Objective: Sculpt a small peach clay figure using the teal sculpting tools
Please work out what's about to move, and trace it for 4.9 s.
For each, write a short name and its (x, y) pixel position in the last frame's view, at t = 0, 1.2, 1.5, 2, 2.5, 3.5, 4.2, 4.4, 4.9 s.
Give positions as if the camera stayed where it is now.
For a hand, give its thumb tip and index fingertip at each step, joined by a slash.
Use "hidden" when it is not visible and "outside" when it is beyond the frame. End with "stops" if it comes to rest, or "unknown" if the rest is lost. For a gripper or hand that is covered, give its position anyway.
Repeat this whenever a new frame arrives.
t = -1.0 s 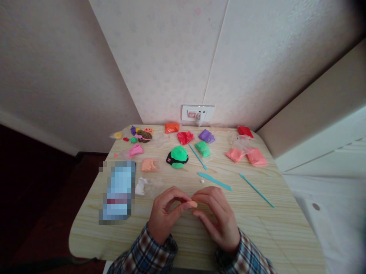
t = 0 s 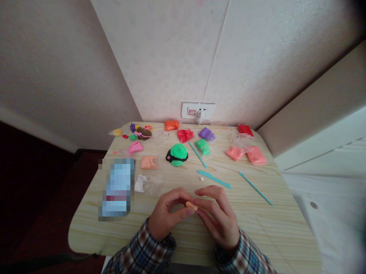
small peach clay piece: (192, 206) (193, 205) (194, 200) (189, 195) (189, 197) (190, 198) (189, 197) (191, 197) (192, 198)
left hand: (197, 210)/(195, 208) (196, 209)/(194, 197) (189, 198)/(190, 189) (184, 196)/(188, 195) (185, 196)/(188, 196) (185, 198)/(188, 197) (189, 197)/(188, 199) (190, 198)/(187, 199) (191, 203)/(188, 201)
right hand: (199, 207)/(191, 202) (198, 207)/(192, 204) (197, 201)/(192, 196) (189, 198)/(191, 192) (196, 196)/(196, 199) (194, 196)/(196, 194) (198, 198)/(190, 196) (201, 198)/(193, 196) (204, 204)/(193, 195)

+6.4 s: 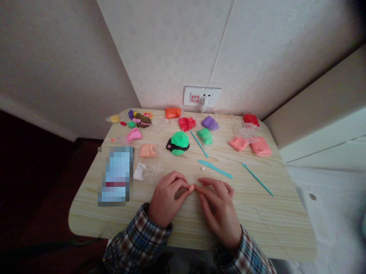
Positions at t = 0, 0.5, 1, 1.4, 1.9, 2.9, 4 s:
left hand: (192, 189)/(189, 191) (189, 188)/(191, 185) (189, 186)/(191, 182) (190, 185)/(191, 185) (190, 185)/(190, 188) (190, 185)/(190, 187) (188, 183)/(190, 182)

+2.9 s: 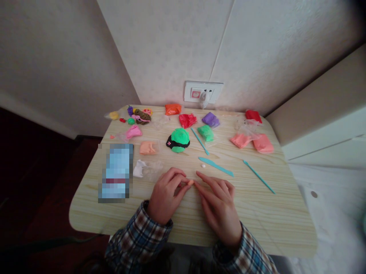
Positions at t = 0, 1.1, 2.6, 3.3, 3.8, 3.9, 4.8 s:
left hand: (190, 183)/(190, 184) (188, 181)/(190, 179) (186, 184)/(191, 182) (178, 196)/(193, 187) (180, 196)/(193, 188) (177, 195)/(191, 186) (175, 195)/(191, 186)
right hand: (203, 194)/(190, 181) (202, 193)/(190, 179) (196, 190)/(194, 186) (193, 189)/(192, 184) (194, 190)/(191, 184) (194, 190)/(191, 184) (201, 192)/(191, 187)

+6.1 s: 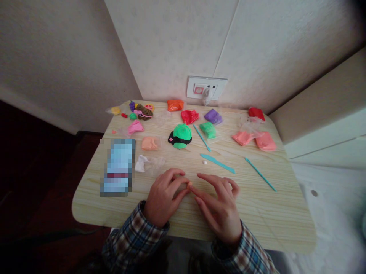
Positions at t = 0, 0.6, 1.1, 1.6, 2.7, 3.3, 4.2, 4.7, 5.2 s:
teal sculpting knife: (217, 163) (217, 163) (217, 163) (217, 163) (220, 162) (213, 171) (203, 174) (202, 175) (210, 175)
tiny white clay ball: (205, 162) (205, 162) (205, 162) (205, 162) (195, 170) (191, 168) stops
left hand: (186, 188)/(188, 184) (186, 187)/(189, 183) (187, 188)/(190, 183) (186, 189)/(190, 180) (194, 173)/(194, 169) (191, 168)/(191, 168) (191, 169)/(193, 166) (193, 170)/(193, 166) (191, 170)/(192, 164)
right hand: (199, 194)/(188, 187) (198, 194)/(189, 187) (203, 189)/(195, 178) (209, 165)/(206, 163) (223, 162)/(223, 163) (213, 174)/(213, 176) (208, 180)/(203, 177) (206, 179)/(201, 181) (211, 178)/(204, 170)

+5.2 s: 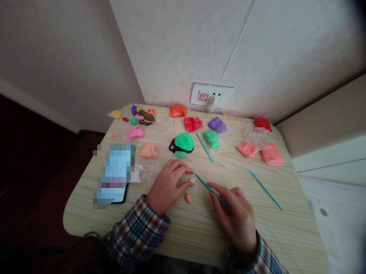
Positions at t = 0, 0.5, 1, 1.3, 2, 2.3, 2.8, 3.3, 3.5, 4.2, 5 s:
teal sculpting knife: (212, 190) (204, 191) (202, 193) (202, 193) (200, 192) (202, 193) (202, 192) (203, 193) (203, 193) (204, 191) (205, 190)
right hand: (213, 194)/(206, 184) (209, 197)/(200, 192) (209, 200)/(199, 191) (209, 201)/(199, 194) (206, 204)/(199, 197) (208, 203)/(201, 197) (207, 203)/(201, 196) (208, 203)/(202, 196) (209, 203)/(202, 195) (211, 199)/(203, 196) (215, 199)/(204, 192)

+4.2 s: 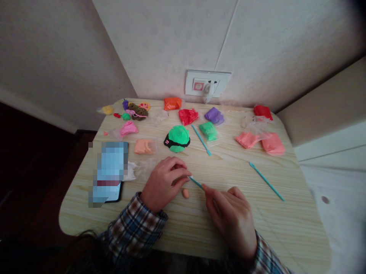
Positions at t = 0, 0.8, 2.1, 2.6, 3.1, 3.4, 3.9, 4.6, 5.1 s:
teal sculpting knife: (201, 186) (202, 185) (205, 187) (219, 182) (210, 173) stops
tiny white clay ball: (190, 177) (190, 177) (186, 173) (194, 183) (194, 182) (193, 182) (193, 190) (188, 192) hidden
left hand: (188, 176)/(192, 176) (189, 178)/(189, 174) (180, 171)/(186, 172) (186, 178)/(191, 176) (183, 171)/(184, 174) (179, 168)/(181, 169) (186, 195)/(187, 191) stops
right hand: (209, 194)/(200, 191) (212, 194)/(202, 187) (216, 194)/(206, 190) (222, 189)/(217, 180) (197, 182)/(196, 183) (198, 183)/(196, 184) (200, 192)/(197, 193) (194, 194)/(190, 194) (193, 193)/(190, 193)

